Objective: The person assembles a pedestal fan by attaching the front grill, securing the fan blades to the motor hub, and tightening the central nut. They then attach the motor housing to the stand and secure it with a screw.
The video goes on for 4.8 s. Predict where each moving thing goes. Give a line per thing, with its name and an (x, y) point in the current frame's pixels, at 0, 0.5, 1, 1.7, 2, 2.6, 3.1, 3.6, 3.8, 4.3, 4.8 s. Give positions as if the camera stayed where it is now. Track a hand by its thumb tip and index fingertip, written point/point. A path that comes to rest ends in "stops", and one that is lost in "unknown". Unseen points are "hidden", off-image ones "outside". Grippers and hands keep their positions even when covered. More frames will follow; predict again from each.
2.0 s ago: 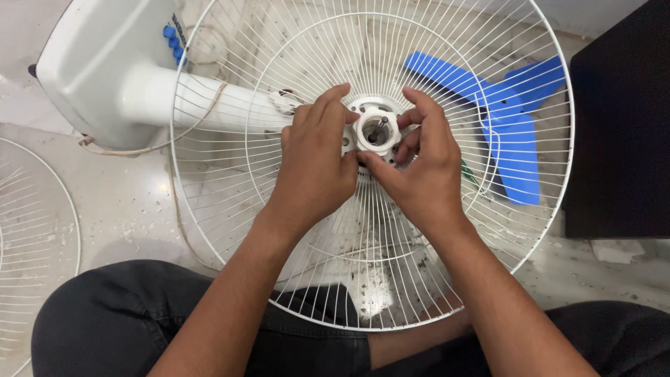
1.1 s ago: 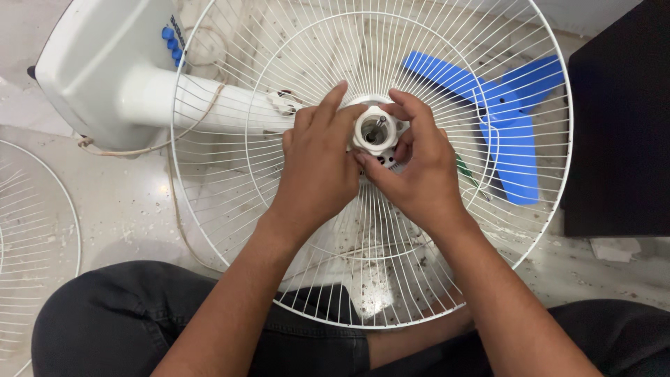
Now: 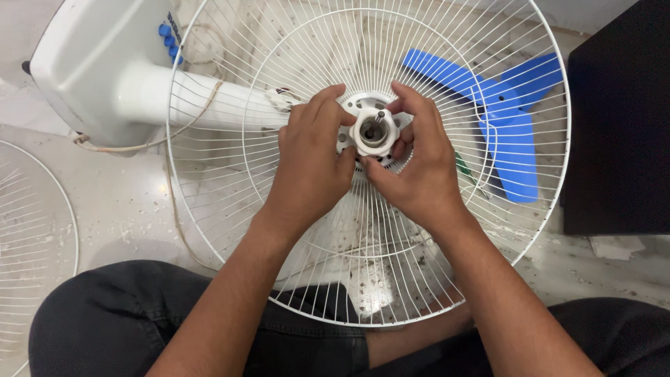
white plastic ring nut: (374, 131) (369, 124) (365, 113) (365, 133) (441, 99) outside (605, 130) (553, 152) (538, 158) stops
left hand: (351, 152)/(350, 123) (358, 160)/(359, 99) (368, 151)/(355, 92) (359, 192)/(342, 106) (432, 152)/(441, 53) outside (581, 150)/(571, 156) (616, 152)/(605, 145) outside (372, 135)/(373, 80) (365, 163)/(360, 95)
right hand: (368, 162)/(394, 84) (366, 155)/(392, 88) (375, 144)/(379, 90) (380, 175)/(379, 109) (466, 149)/(481, 74) outside (595, 146)/(597, 146) (602, 155)/(611, 147) outside (581, 92)/(579, 78) (364, 166)/(389, 94)

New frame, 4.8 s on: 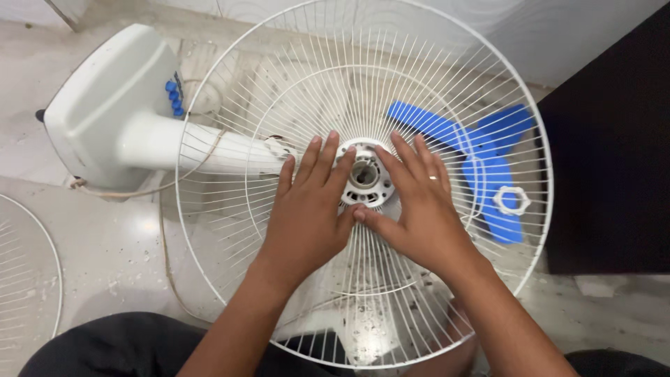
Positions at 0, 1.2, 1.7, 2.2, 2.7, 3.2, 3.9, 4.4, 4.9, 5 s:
left hand: (359, 208)/(353, 150) (363, 210)/(357, 160) (360, 213)/(356, 164) (357, 233)/(351, 163) (357, 234)/(350, 165) (356, 235)/(351, 169) (358, 235)/(353, 167) (362, 229)/(349, 161) stops
right hand: (358, 212)/(378, 148) (365, 198)/(373, 161) (364, 199)/(373, 164) (363, 206)/(372, 168) (367, 201)/(375, 172) (357, 205)/(364, 161) (360, 200)/(365, 168) (357, 198)/(370, 158) (357, 199)/(377, 160) (356, 200)/(377, 161)

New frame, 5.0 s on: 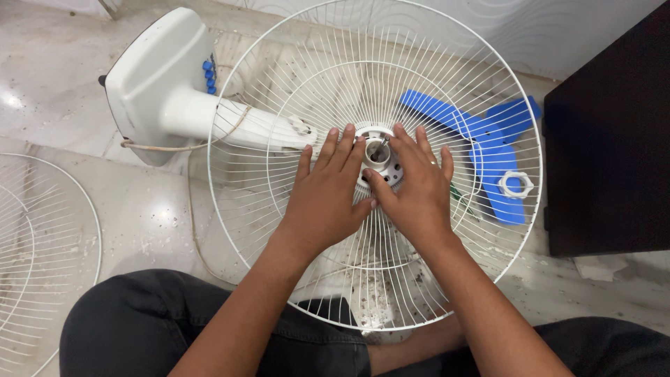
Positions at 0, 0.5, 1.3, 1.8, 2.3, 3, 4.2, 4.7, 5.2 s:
white wire rear grill with open hub: (376, 157) (374, 156) (373, 156) (374, 153) (374, 153) (374, 154) (184, 134) outside outside
left hand: (373, 201)/(361, 138) (373, 201)/(360, 139) (373, 203)/(358, 139) (374, 197)/(359, 136) (375, 194)/(360, 135) (258, 143)/(209, 85) outside outside outside
right hand: (368, 175)/(389, 139) (368, 176)/(390, 137) (370, 173)/(387, 143) (371, 169)/(388, 141) (371, 170)/(388, 139) (503, 134)/(547, 103) (313, 83)/outside (31, 206)/(2, 116) (17, 222)/outside

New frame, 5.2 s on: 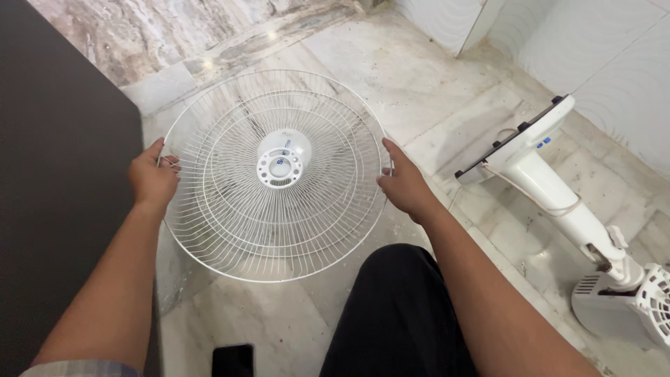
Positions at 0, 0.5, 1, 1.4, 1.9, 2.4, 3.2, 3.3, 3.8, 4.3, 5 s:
left hand: (166, 166)/(163, 139) (199, 146)/(159, 116) (327, 116)/(312, 74) (533, 155)/(558, 102) outside outside outside outside outside outside (664, 308)/outside
right hand: (381, 181)/(385, 139) (384, 179)/(392, 140) (497, 160)/(507, 118) (648, 191)/(658, 152) outside outside outside outside outside outside outside

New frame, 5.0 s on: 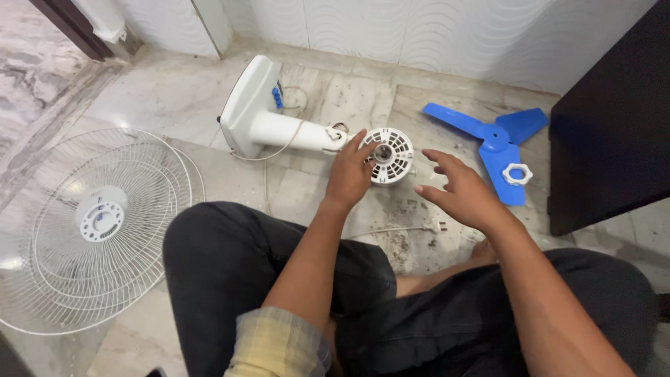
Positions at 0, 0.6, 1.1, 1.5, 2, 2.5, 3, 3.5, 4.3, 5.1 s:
white fan stand with motor: (296, 133) (295, 135) (299, 129) (300, 131) (302, 130) (302, 128) (306, 130) (304, 127) (306, 125) (375, 130)
left hand: (372, 164)/(378, 144) (379, 182)/(384, 145) (383, 178)/(388, 143) (381, 177)/(386, 142) (387, 175)/(384, 136) (390, 188)/(389, 140) (387, 191)/(392, 142) (388, 194)/(388, 137) (417, 186)/(402, 109) (426, 126)/(361, 48)
right hand: (417, 193)/(425, 151) (400, 189)/(416, 140) (390, 177)/(406, 129) (390, 171)/(392, 142) (389, 169)/(390, 141) (392, 175)/(395, 149) (394, 177)/(400, 151) (400, 178)/(420, 123) (426, 193)/(461, 149) (452, 135)/(476, 94)

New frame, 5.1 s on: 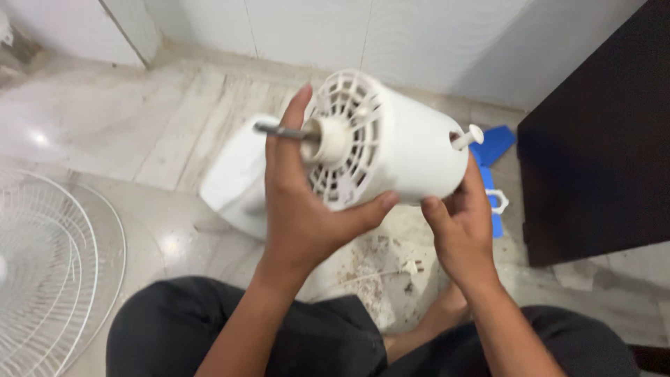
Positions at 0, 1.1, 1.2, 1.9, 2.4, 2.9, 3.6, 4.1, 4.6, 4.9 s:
white fan stand with motor: (330, 194) (359, 176) (344, 176) (338, 179) (342, 173) (343, 178) (342, 180) (341, 181) (340, 178) (338, 172)
left hand: (395, 198)/(304, 96) (348, 165)/(297, 112) (340, 184)/(303, 138) (341, 216)/(321, 184) (344, 216)/(324, 181) (346, 216)/(328, 186) unknown
right hand: (427, 199)/(450, 140) (396, 199)/(422, 142) (385, 207)/(411, 148) (379, 224)/(402, 157) (377, 247)/(385, 188) (379, 255)/(385, 200) (381, 256)/(384, 204) (381, 256)/(384, 204) (373, 253)/(376, 204) (366, 250)/(368, 200)

